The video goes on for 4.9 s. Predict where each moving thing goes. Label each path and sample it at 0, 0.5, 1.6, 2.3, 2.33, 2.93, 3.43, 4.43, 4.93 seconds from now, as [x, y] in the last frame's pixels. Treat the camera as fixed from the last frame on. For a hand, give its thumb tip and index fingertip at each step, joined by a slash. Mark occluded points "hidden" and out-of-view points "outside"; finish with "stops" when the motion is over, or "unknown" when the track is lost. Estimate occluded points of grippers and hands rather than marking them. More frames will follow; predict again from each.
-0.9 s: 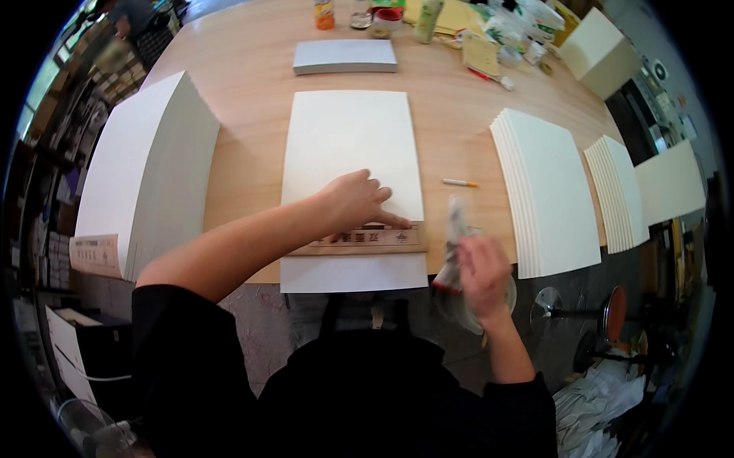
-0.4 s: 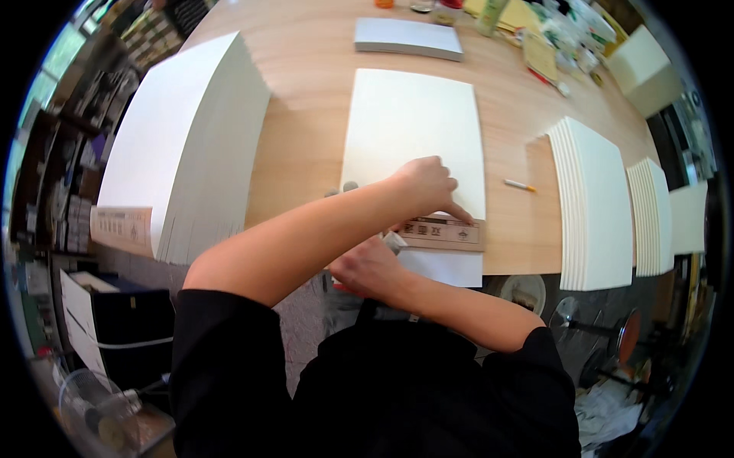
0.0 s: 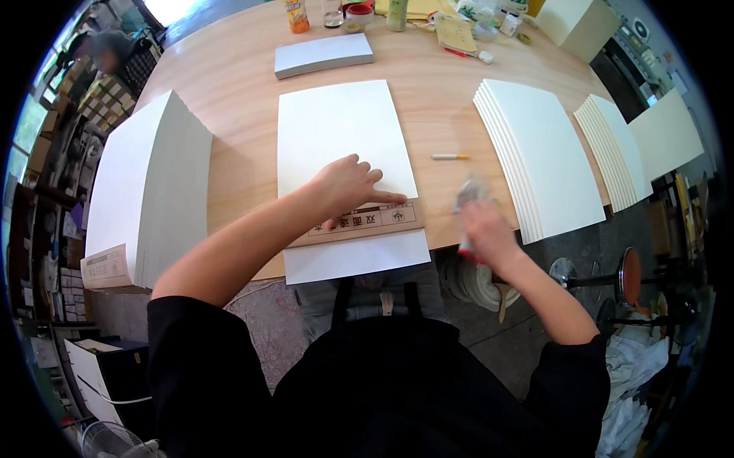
white work glove with red cuff: [471, 215] [476, 197] [483, 198] stops
white paper bundle with brown label band: [344, 155] [341, 153] [118, 214] [116, 190] stops
left hand: [336, 218]/[399, 202] [331, 239]/[338, 218] [115, 280]/[98, 263] [91, 299]/[82, 288] [99, 305]/[93, 293] [319, 219]/[315, 194] [302, 230]/[297, 207] [315, 237]/[315, 211] [302, 226]/[304, 204]
right hand: [460, 225]/[459, 224] [475, 194]/[476, 188] [139, 168]/[151, 171] [328, 163]/[327, 145] [350, 172]/[350, 155] [385, 215]/[393, 194] [395, 220]/[402, 200] [404, 225]/[397, 200] [388, 223]/[394, 196]

